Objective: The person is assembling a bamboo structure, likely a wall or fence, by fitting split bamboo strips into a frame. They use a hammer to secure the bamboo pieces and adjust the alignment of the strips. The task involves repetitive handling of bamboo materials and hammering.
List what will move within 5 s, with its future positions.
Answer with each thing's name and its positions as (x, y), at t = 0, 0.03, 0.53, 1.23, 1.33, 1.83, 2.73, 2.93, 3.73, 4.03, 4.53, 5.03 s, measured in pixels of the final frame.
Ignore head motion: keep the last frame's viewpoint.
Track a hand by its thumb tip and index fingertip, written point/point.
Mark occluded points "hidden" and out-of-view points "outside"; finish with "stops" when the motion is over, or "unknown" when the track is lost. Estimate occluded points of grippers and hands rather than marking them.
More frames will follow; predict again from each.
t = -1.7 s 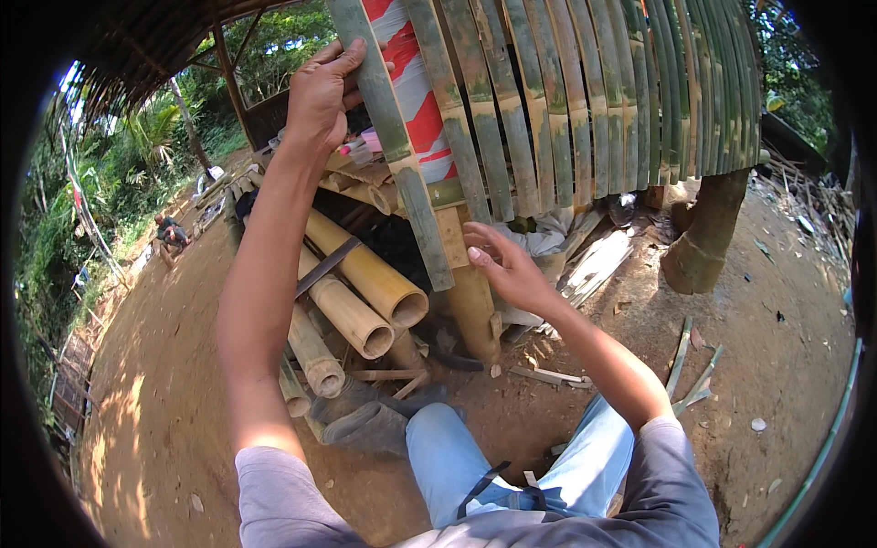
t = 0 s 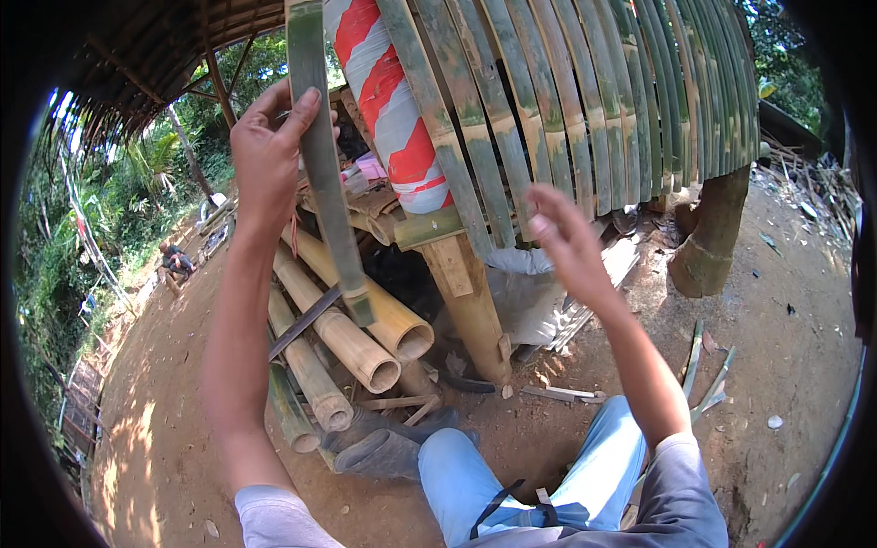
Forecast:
green split bamboo strip: (314, 116) (327, 120) (379, 70) (391, 67) (390, 71) (394, 80) (393, 66) (392, 67) (404, 65) (407, 74) (411, 105) (414, 124)
left hand: (324, 91)/(327, 84) (329, 80)/(334, 77) (372, 44)/(378, 45) (384, 36)/(388, 35) (384, 37)/(387, 37) (381, 36)/(382, 35) (386, 36)/(389, 36) (388, 38)/(387, 39) (394, 35)/(387, 44) (394, 33)/(388, 43) (381, 25)/(376, 38) (382, 23)/(377, 25)
right hand: (547, 215)/(550, 180) (521, 243)/(525, 208) (473, 259)/(465, 265) (466, 246)/(461, 251) (466, 247)/(461, 252) (467, 247)/(464, 253) (471, 249)/(466, 258) (471, 250)/(466, 258) (476, 248)/(476, 259) (476, 247)/(472, 258) (472, 248)/(466, 257) (466, 257)/(463, 263)

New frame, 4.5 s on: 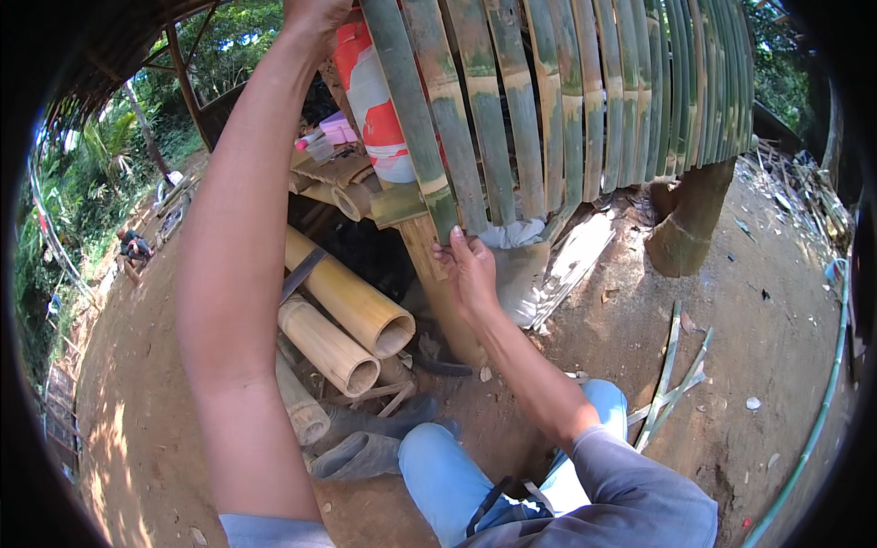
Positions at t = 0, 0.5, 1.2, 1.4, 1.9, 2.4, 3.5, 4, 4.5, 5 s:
green split bamboo strip: (395, 55) (398, 77) (375, 34) (376, 26) (373, 6) (373, 6) (378, 33) (379, 22) (389, 42) (400, 83)
right hand: (457, 227)/(449, 237) (449, 237)/(444, 244) (445, 237)/(441, 248) (448, 239)/(443, 249) (450, 239)/(448, 251) (450, 239)/(448, 251) (454, 261)/(458, 247) (448, 201)/(428, 133) (449, 185)/(404, 98) (451, 155)/(410, 84)

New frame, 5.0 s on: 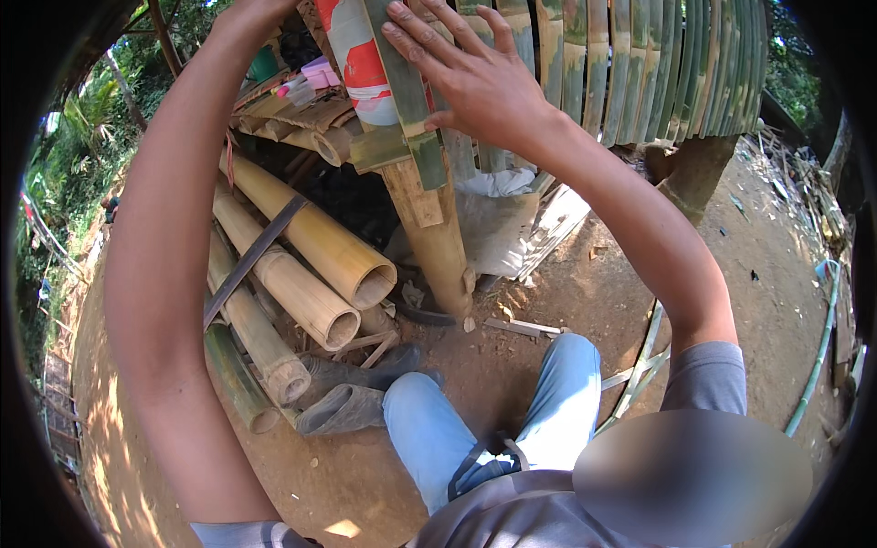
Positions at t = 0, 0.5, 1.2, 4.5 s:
green split bamboo strip: (381, 16) outside outside hidden
right hand: (436, 95)/(392, 18) (434, 127)/(386, 28) (433, 128)/(388, 29) outside

